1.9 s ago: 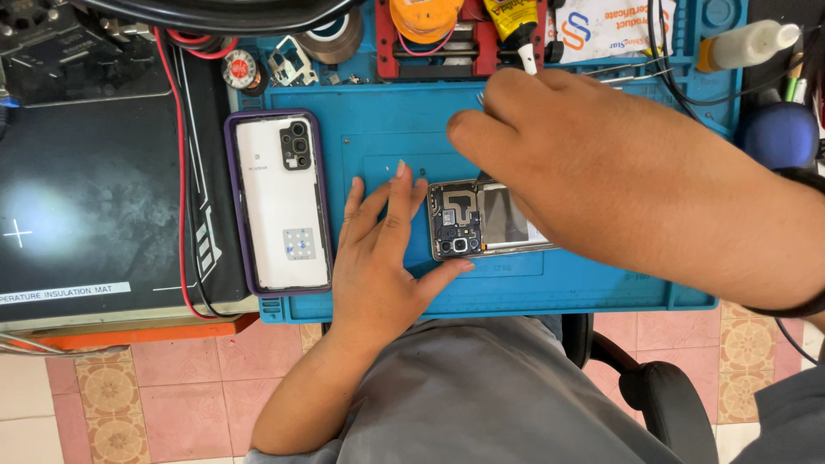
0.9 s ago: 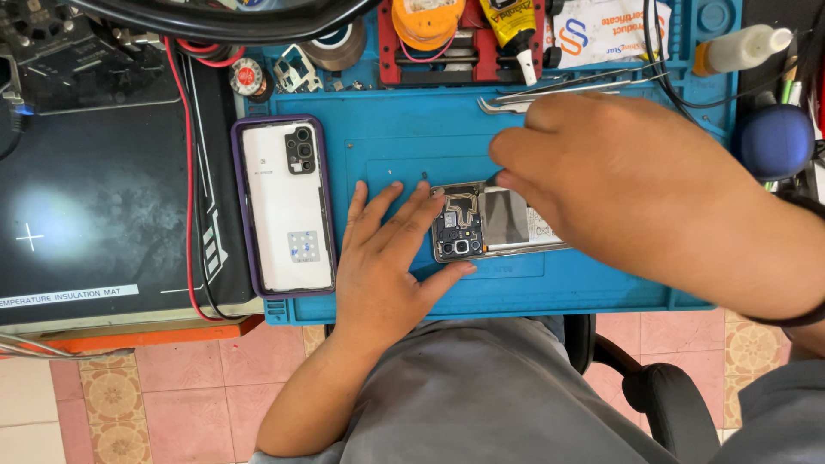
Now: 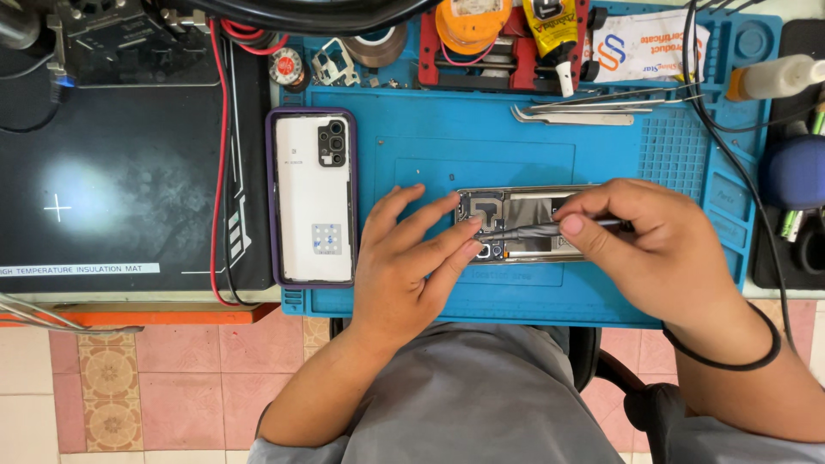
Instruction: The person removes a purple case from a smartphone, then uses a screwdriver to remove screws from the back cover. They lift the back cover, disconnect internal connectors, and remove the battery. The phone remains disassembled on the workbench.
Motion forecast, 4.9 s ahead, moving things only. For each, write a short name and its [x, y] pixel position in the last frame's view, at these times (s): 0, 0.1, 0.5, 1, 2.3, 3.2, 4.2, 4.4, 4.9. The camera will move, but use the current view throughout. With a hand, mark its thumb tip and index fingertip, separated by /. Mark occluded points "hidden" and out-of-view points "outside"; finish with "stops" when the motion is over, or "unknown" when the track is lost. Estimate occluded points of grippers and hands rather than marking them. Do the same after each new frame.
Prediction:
gray precision screwdriver: [557, 228] [556, 226] [568, 206] [521, 221] hidden [589, 212] [565, 215] [575, 205] [553, 190]
left hand: [476, 250]/[473, 222] [483, 254]/[470, 211] [489, 270]/[433, 168] [488, 271]/[438, 171] [484, 270]/[442, 178] [484, 259]/[458, 203] [488, 267]/[463, 206] [489, 268]/[463, 205] [489, 271]/[424, 167]
right hand: [568, 222]/[568, 216] [574, 221]/[577, 212] [582, 207]/[597, 190] [551, 255]/[561, 242] [550, 251]/[514, 217] [602, 216]/[604, 202] [578, 196]/[585, 214] [587, 188]/[596, 210] [566, 199]/[591, 185]

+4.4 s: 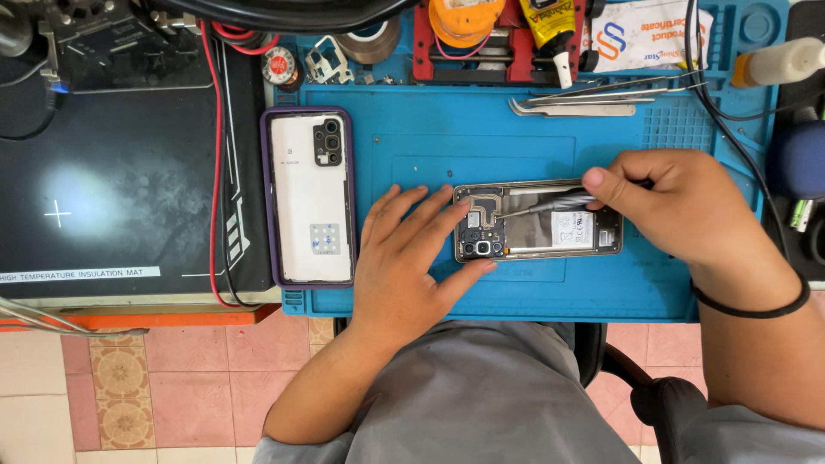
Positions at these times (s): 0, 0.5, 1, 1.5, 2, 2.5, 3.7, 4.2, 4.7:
gray precision screwdriver: [577, 198] [553, 185] [524, 171] hidden hidden hidden [551, 171] [534, 190] [551, 210]
left hand: [490, 264]/[462, 201] [491, 268]/[421, 163] [490, 267]/[424, 165] [496, 270]/[428, 163] [508, 264]/[406, 147] [496, 266]/[415, 151] [464, 227]/[438, 185] [458, 226]/[453, 204] [496, 273]/[453, 168]
right hand: [589, 180]/[599, 203] [567, 193]/[592, 178] [524, 183]/[552, 163] [518, 196]/[500, 173] [513, 200]/[497, 168] [492, 192]/[480, 145] [554, 165]/[556, 161] [542, 197]/[541, 178] [552, 217]/[565, 202]

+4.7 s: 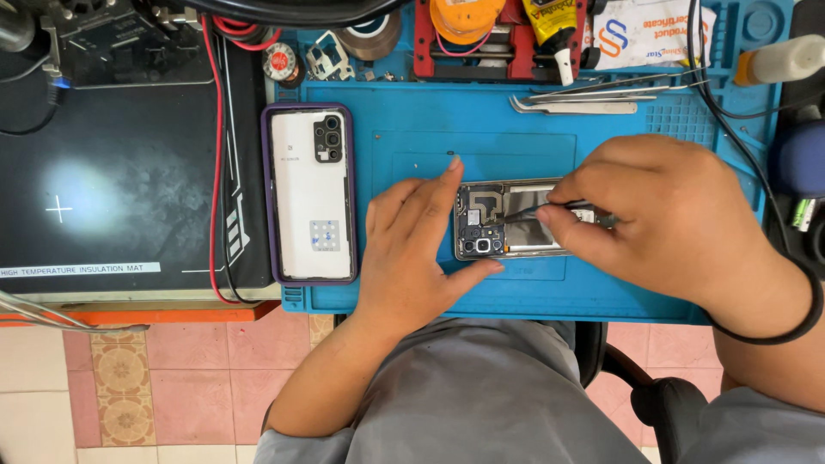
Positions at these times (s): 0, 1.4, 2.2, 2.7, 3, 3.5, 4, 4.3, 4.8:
gray precision screwdriver: [552, 208] hidden [563, 197] [552, 200] [556, 196] [532, 195] hidden hidden hidden
left hand: [497, 271]/[454, 165] [497, 266]/[458, 167] [485, 249]/[460, 193] [491, 261]/[463, 195] [491, 260]/[458, 186] [492, 261]/[460, 182] [492, 261]/[456, 179] [491, 259]/[454, 176] [491, 264]/[449, 179]
right hand: [553, 214]/[566, 200] [534, 243]/[471, 200] [577, 198]/[573, 180] [565, 198]/[558, 193] [571, 197]/[567, 188] [535, 198]/[544, 184] [510, 225]/[527, 209] [511, 242]/[495, 212] [509, 237]/[476, 198]

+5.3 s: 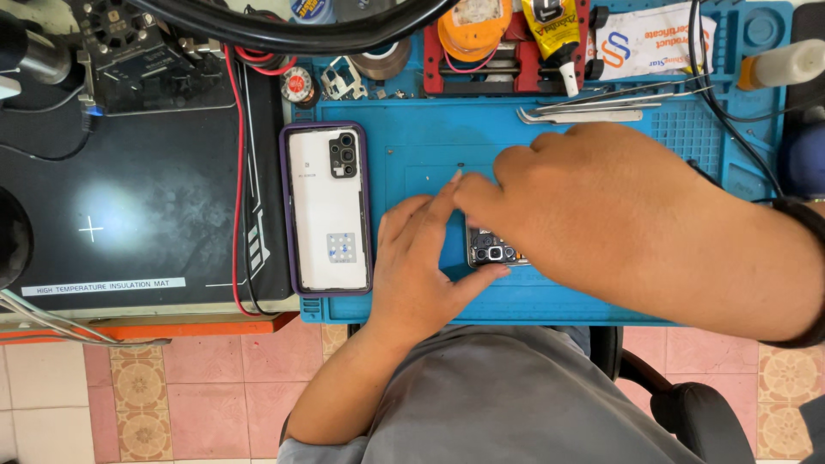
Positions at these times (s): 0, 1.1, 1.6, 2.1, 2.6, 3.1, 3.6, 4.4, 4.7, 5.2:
gray precision screwdriver: hidden [549, 199] [545, 198] [545, 200] [545, 200] [548, 198] [575, 254] hidden hidden hidden
left hand: [505, 271]/[455, 179] [493, 260]/[455, 188] [495, 262]/[457, 185] [497, 263]/[458, 185] [497, 264]/[456, 184] [501, 268]/[459, 182] stops
right hand: [518, 236]/[484, 200] [556, 187]/[563, 198] [552, 195]/[565, 208] [548, 197]/[561, 201] [548, 199]/[561, 198] [560, 189]/[566, 196] [595, 257]/[617, 244] [566, 309]/[568, 299] [591, 288]/[532, 237] [600, 295]/[532, 250]

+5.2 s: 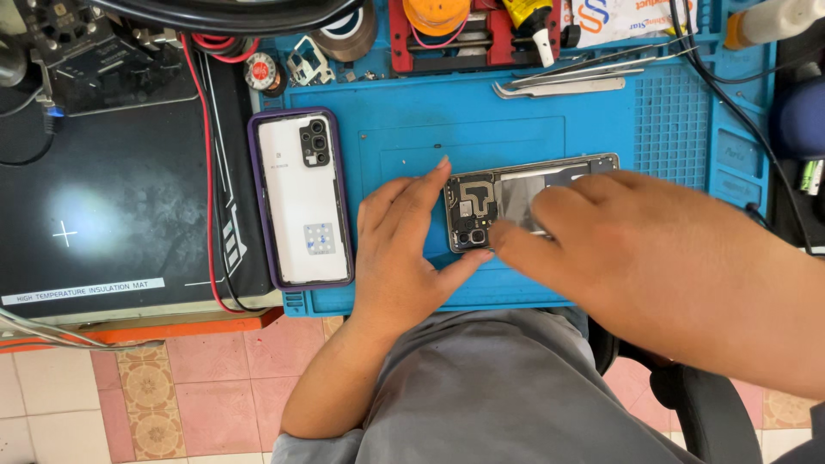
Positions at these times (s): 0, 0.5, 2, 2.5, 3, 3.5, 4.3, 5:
gray precision screwdriver: hidden hidden [547, 214] [543, 213] [592, 193] [592, 223] hidden hidden
left hand: [484, 256]/[445, 165] [485, 258]/[446, 166] [481, 243]/[478, 214] [479, 241]/[468, 208] [489, 257]/[440, 159] [487, 251]/[433, 154] stops
right hand: [587, 273]/[515, 230] [592, 276]/[529, 236] [568, 214]/[560, 201] [564, 219]/[560, 203] [606, 201]/[620, 187] [597, 227]/[623, 209] [505, 255]/[496, 235] [533, 252]/[456, 222]

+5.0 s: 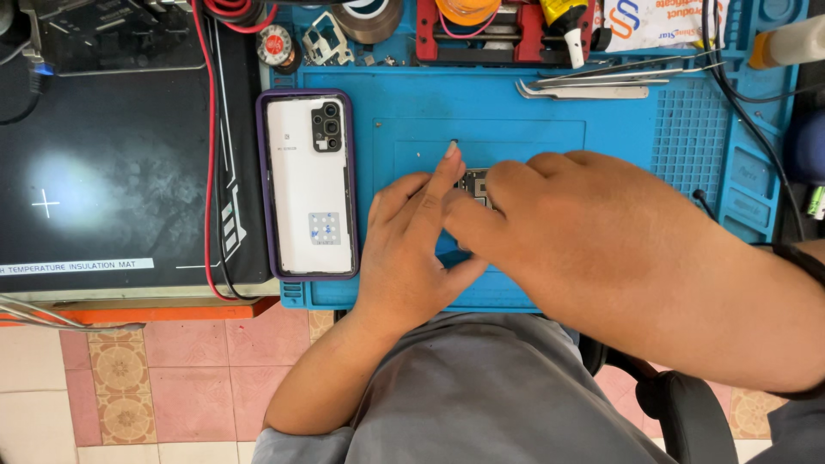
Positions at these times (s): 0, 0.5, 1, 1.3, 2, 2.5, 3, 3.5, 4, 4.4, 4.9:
gray precision screwdriver: hidden hidden hidden hidden [570, 216] [557, 229] [566, 225] [565, 242] [520, 238] [478, 236] hidden
left hand: [481, 245]/[451, 149] [484, 242]/[456, 152] [483, 246]/[456, 155] [493, 257]/[460, 159] [479, 234]/[469, 211] [483, 240]/[478, 224] [505, 266]/[458, 171] [496, 257]/[430, 141] [499, 255]/[442, 140] [498, 250]/[439, 141] [494, 246]/[442, 141]
right hand: [545, 257]/[469, 221] [541, 255]/[480, 224] [532, 261]/[486, 227] [546, 256]/[532, 227] [592, 209]/[588, 206] [567, 233]/[571, 216] [577, 229]/[581, 213] [572, 250]/[590, 237] [529, 245]/[545, 231] [520, 268]/[530, 249] [508, 260]/[522, 233]

